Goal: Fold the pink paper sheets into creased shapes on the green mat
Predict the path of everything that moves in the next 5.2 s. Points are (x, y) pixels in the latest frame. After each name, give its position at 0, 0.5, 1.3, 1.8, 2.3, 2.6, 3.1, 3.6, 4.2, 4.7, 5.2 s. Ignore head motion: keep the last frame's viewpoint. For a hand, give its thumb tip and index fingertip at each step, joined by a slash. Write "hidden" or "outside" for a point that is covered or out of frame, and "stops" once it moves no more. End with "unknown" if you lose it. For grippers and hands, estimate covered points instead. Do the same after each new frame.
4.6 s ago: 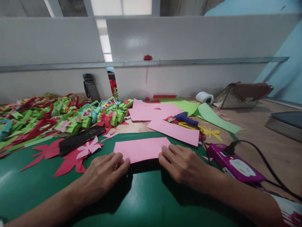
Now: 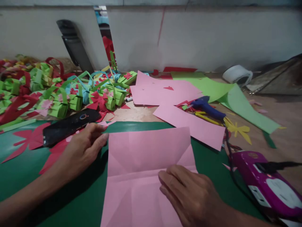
creased pink paper sheet: (151, 177) (147, 174) (150, 167) (150, 170) (148, 169) (148, 169) (148, 171) (147, 169) (151, 170) stops
left hand: (109, 135)/(106, 136) (120, 141)/(111, 151) (121, 148)/(121, 136) (121, 153)/(126, 141) (120, 161)/(132, 139) (121, 166)/(135, 142) (120, 167)/(134, 138) (122, 160)/(129, 134) (123, 152)/(124, 138) (123, 154)/(125, 140) (127, 152)/(129, 153)
right hand: (166, 185)/(160, 186) (157, 184)/(157, 188) (148, 181)/(141, 177) (146, 183)/(141, 180) (146, 183)/(143, 183) (145, 184)/(143, 183) (144, 185)/(142, 182) (143, 185)/(142, 183) (142, 185)/(140, 179) (140, 191)/(136, 177) (138, 198)/(136, 177)

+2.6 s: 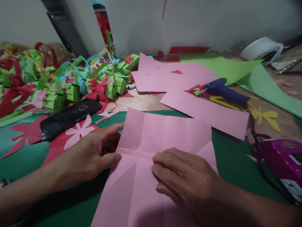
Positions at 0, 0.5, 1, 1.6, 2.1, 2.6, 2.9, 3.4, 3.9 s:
creased pink paper sheet: (159, 163) (159, 165) (159, 163) (163, 164) (163, 165) (163, 165) (162, 167) (173, 168) (179, 168)
left hand: (129, 160)/(142, 132) (127, 161)/(140, 128) (129, 154)/(135, 124) (129, 145)/(129, 128) (129, 147)/(131, 130) (134, 145)/(136, 145) (134, 144)/(135, 141) (137, 136)/(142, 141) (139, 146)/(151, 146)
right hand: (157, 180)/(155, 178) (156, 181)/(153, 176) (155, 181)/(153, 177) (154, 180)/(150, 173) (152, 186)/(146, 171) (150, 195)/(146, 171) (152, 181)/(148, 173) (151, 173)/(147, 164) (161, 171)/(155, 182)

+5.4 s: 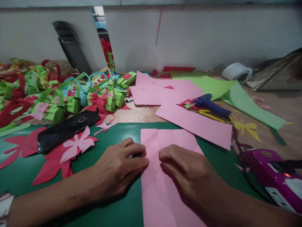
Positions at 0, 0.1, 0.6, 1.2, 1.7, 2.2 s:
creased pink paper sheet: (174, 177) (174, 177) (173, 187) (171, 179) (174, 182) (184, 187)
left hand: (143, 164)/(152, 166) (142, 164)/(148, 168) (136, 174)/(143, 178) (135, 172)/(139, 180) (132, 169)/(140, 169) unknown
right hand: (167, 161)/(160, 165) (167, 158)/(157, 158) (158, 158)/(152, 167) (153, 153)/(146, 162) (149, 153)/(151, 160) (148, 157)/(154, 159)

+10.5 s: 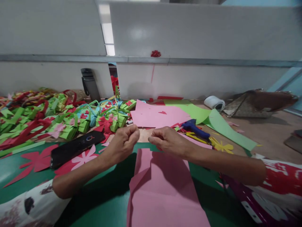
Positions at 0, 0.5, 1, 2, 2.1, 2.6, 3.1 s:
creased pink paper sheet: (163, 191) (161, 198) (158, 200) (156, 202) (157, 200) (156, 201) (157, 203)
right hand: (150, 139)/(159, 146) (198, 173)/(195, 179) (200, 205)/(196, 203) (193, 210)/(185, 209) (195, 188)/(183, 195) (196, 203)/(180, 203) outside

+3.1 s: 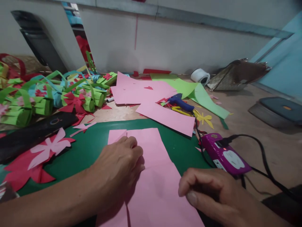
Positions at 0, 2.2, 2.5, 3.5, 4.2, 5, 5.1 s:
creased pink paper sheet: (142, 175) (123, 174) (122, 175) (122, 168) (147, 173) (141, 165) (141, 165)
right hand: (182, 193)/(182, 200) (146, 162)/(140, 148) (156, 162)/(140, 150) (149, 153)/(143, 156) (147, 142)/(157, 152) (149, 146)/(150, 148) (146, 146)/(149, 146)

